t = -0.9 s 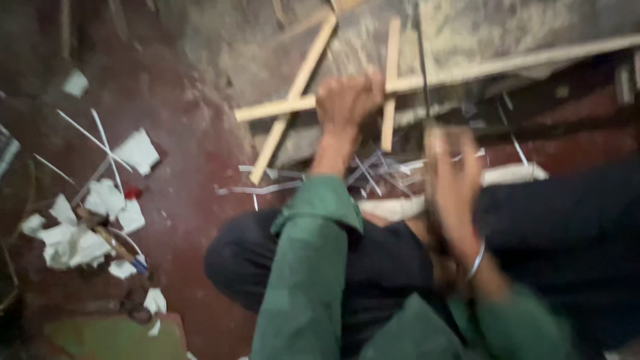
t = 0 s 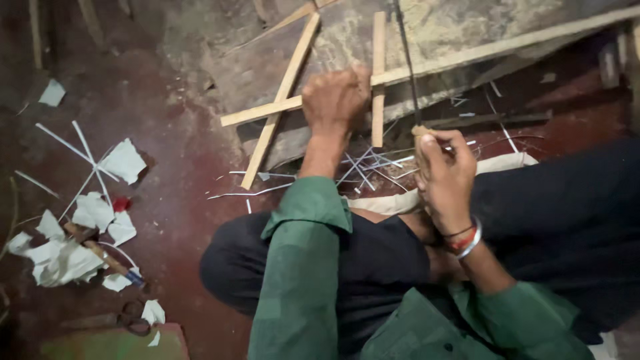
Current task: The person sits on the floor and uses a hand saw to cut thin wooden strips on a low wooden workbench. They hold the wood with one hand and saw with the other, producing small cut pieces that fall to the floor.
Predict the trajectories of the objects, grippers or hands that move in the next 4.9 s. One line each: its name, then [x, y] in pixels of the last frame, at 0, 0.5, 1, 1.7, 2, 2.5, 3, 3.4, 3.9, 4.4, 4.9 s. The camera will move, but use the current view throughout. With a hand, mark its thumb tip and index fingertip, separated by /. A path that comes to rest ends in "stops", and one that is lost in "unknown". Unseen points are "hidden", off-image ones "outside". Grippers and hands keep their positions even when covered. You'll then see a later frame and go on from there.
hand saw with wooden handle: [416, 112] [418, 88] [421, 99] [427, 116] [428, 107] [424, 95] [424, 72] [424, 64] [427, 85] [429, 119] [427, 84]
long thin wooden strip: [438, 66] [441, 75] [444, 62] [441, 73] [439, 66] [444, 70] [444, 69] [443, 60] [445, 80] [446, 76] [445, 90]
left hand: [360, 64]/[351, 86] [361, 70]/[351, 94] [358, 62]/[347, 89] [358, 58]/[350, 85] [367, 68]/[358, 92] [364, 60]/[352, 85] [369, 65]/[358, 90] [370, 68]/[357, 98] [368, 69]/[357, 96] [366, 62]/[353, 87] [369, 79]/[358, 103]
right hand: [433, 145]/[432, 143] [426, 121]/[425, 114] [427, 118]/[425, 117] [437, 144]/[435, 141] [445, 149]/[443, 144] [433, 113]/[429, 111] [439, 108]/[435, 105] [437, 109]/[435, 108] [435, 112]/[433, 113] [435, 131]/[431, 127] [438, 113]/[435, 111]

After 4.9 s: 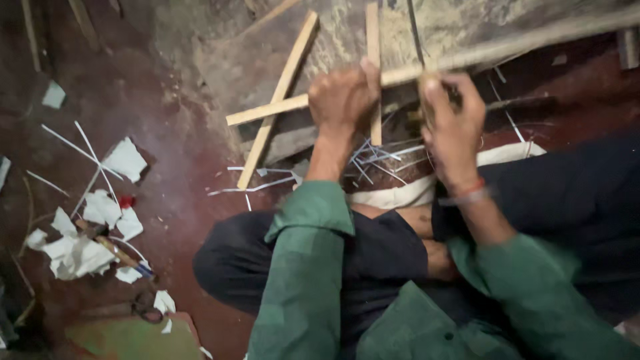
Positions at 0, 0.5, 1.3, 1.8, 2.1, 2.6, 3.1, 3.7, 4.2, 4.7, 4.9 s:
hand saw with wooden handle: [421, 62] [419, 53] [421, 85] [421, 73] [428, 80] [425, 92] [413, 30] [432, 61] [432, 101] [429, 26] [439, 64]
long thin wooden strip: [442, 66] [438, 47] [439, 49] [446, 57] [451, 50] [456, 59] [450, 29] [448, 7] [463, 47] [467, 23] [469, 34]
left hand: [361, 58]/[351, 84] [357, 52]/[349, 80] [355, 50]/[348, 79] [364, 61]/[355, 84] [367, 53]/[358, 79] [368, 54]/[359, 74] [368, 50]/[359, 74] [368, 43]/[366, 74] [375, 42]/[367, 65] stops
right hand: [434, 93]/[431, 90] [432, 100]/[430, 99] [436, 117]/[432, 115] [435, 114]/[431, 109] [431, 101]/[428, 99] [437, 108]/[435, 105] [437, 96]/[434, 91] [448, 110]/[446, 107] [439, 97]/[436, 94] [451, 84]/[448, 83] [448, 91]/[447, 84]

